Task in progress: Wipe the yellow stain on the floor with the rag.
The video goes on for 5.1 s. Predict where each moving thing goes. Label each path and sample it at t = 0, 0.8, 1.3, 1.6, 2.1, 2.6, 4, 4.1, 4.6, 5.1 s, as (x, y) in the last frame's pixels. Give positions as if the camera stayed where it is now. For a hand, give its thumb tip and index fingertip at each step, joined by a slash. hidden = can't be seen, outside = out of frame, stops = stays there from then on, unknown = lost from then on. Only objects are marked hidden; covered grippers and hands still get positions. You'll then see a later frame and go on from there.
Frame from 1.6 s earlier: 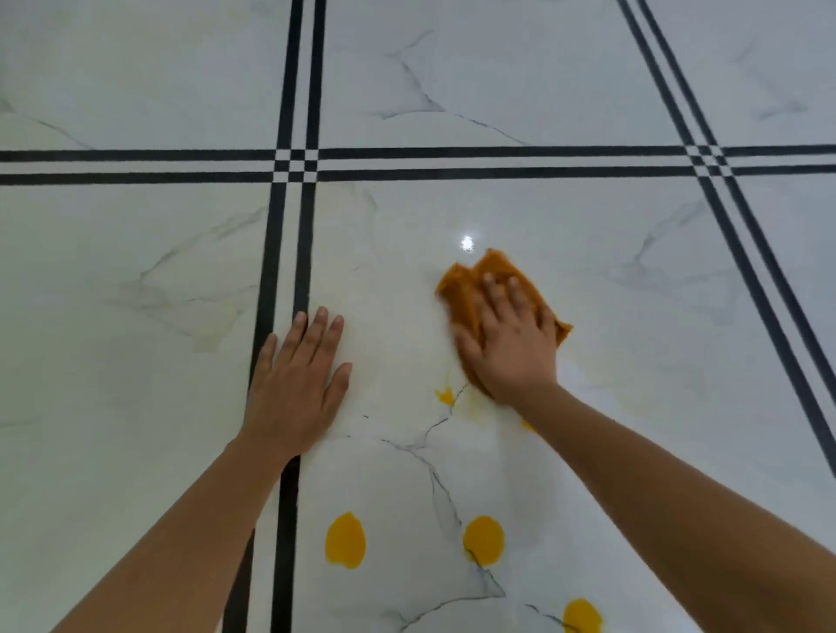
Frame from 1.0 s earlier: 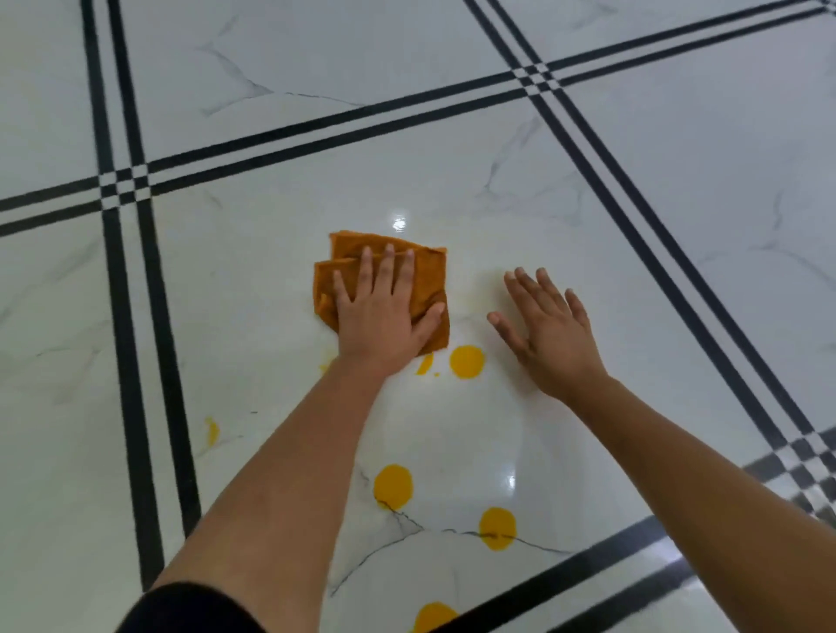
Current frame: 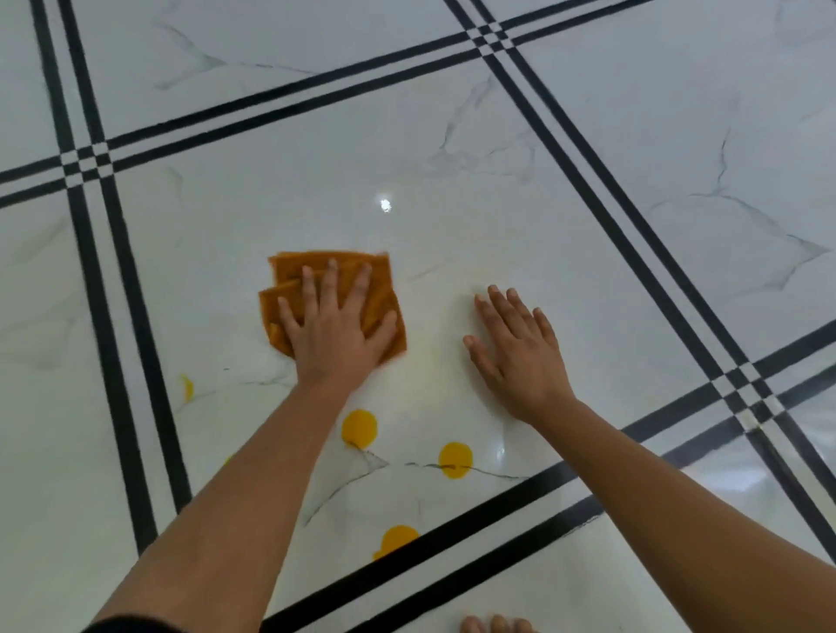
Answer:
orange rag: (332, 305) (171, 446) (325, 473) (355, 433) (343, 516) (463, 422) (275, 409) (297, 323) (322, 282) (202, 309)
left hand: (393, 315)/(367, 268) (238, 429)/(199, 390) (388, 489)/(360, 427) (418, 433)/(389, 377) (271, 541)/(239, 490) (329, 504)/(301, 449) (194, 462)/(162, 421) (209, 439)/(180, 395) (190, 368)/(164, 327) (127, 383)/(89, 349)
right hand: (470, 337)/(480, 290) (323, 391)/(331, 330) (419, 396)/(426, 337) (447, 388)/(454, 334) (325, 581)/(305, 517) (437, 470)/(424, 402) (257, 461)/(239, 407) (266, 359)/(263, 307) (279, 314)/(289, 265) (174, 344)/(170, 295)

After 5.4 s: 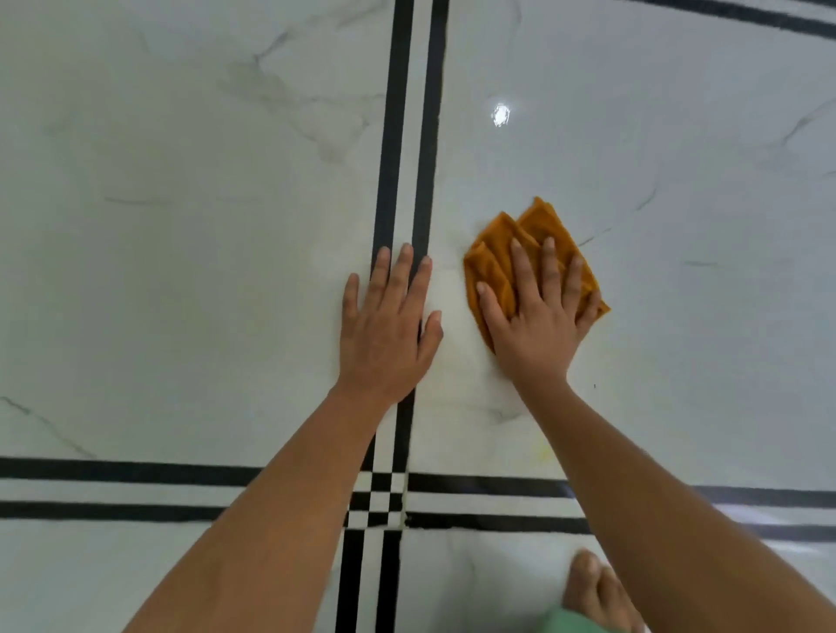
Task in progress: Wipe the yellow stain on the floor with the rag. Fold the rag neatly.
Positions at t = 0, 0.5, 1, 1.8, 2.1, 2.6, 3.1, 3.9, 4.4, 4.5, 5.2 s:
orange rag: (533, 277) (548, 415) (670, 442) outside hidden hidden hidden hidden hidden hidden hidden
left hand: (432, 312)/(419, 263) (477, 429)/(467, 372) (536, 446)/(527, 387) outside unknown
right hand: (485, 287)/(517, 243) (512, 439)/(526, 386) (628, 443)/(653, 411) outside unknown

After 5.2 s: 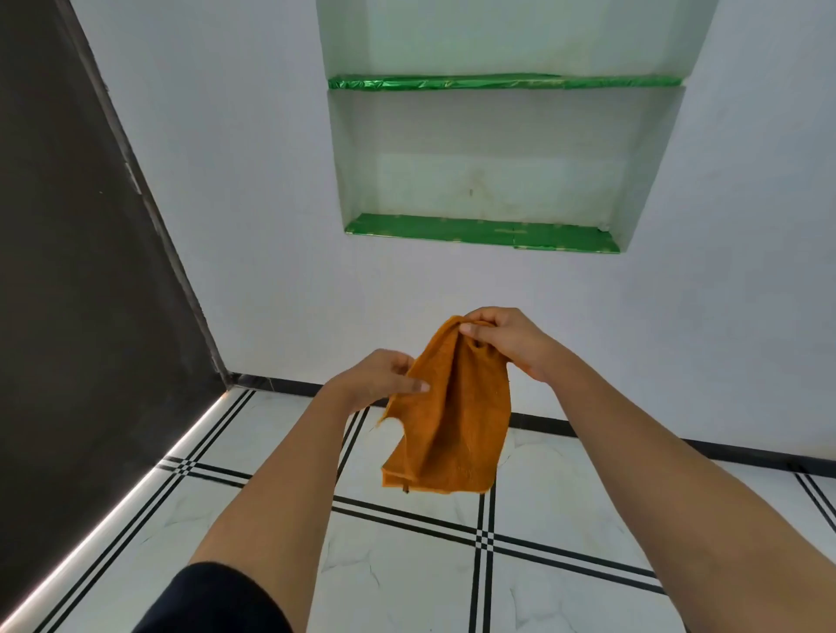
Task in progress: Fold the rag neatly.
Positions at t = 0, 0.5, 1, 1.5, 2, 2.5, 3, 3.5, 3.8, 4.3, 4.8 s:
orange rag: (451, 411) (441, 397) (449, 401) (434, 406) (425, 421) (413, 451) (418, 441) (401, 490) (406, 429) (433, 426) (445, 379)
left hand: (432, 386)/(426, 379) (381, 338)/(400, 351) (424, 324)/(434, 324) (420, 341)/(411, 325) (425, 349)/(429, 331) (397, 358)/(402, 345) (425, 378)/(409, 361) (404, 367)/(386, 355) (403, 371)/(403, 355) (416, 341)/(419, 348) (418, 367)/(413, 363)
right hand: (458, 324)/(454, 326) (474, 308)/(463, 313) (449, 316)/(445, 313) (456, 329)/(455, 323) (441, 363)/(434, 347) (417, 375)/(418, 379) (416, 357)/(420, 365) (396, 399)/(406, 383) (405, 351)/(404, 357) (417, 355)/(434, 334) (433, 303)/(436, 311)

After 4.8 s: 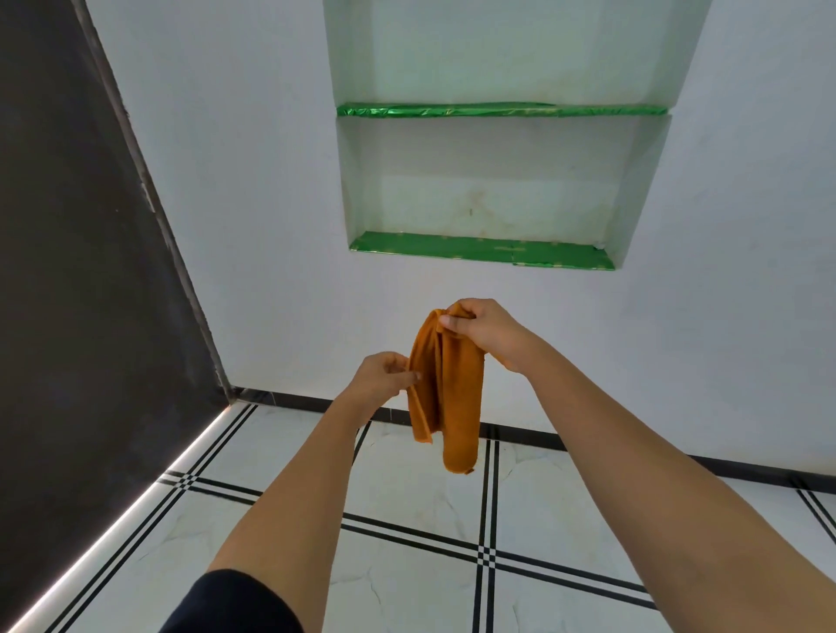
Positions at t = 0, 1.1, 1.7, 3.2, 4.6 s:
orange rag: (448, 385) (453, 423) (430, 405) (432, 367) (470, 423)
left hand: (422, 374)/(418, 370) (440, 364)/(438, 349) (402, 335)/(405, 325) (392, 338)/(382, 338) (458, 369)/(450, 358)
right hand: (437, 314)/(439, 321) (457, 343)/(452, 342) (456, 391)/(463, 383) (457, 311)/(463, 304) (464, 406)/(468, 394)

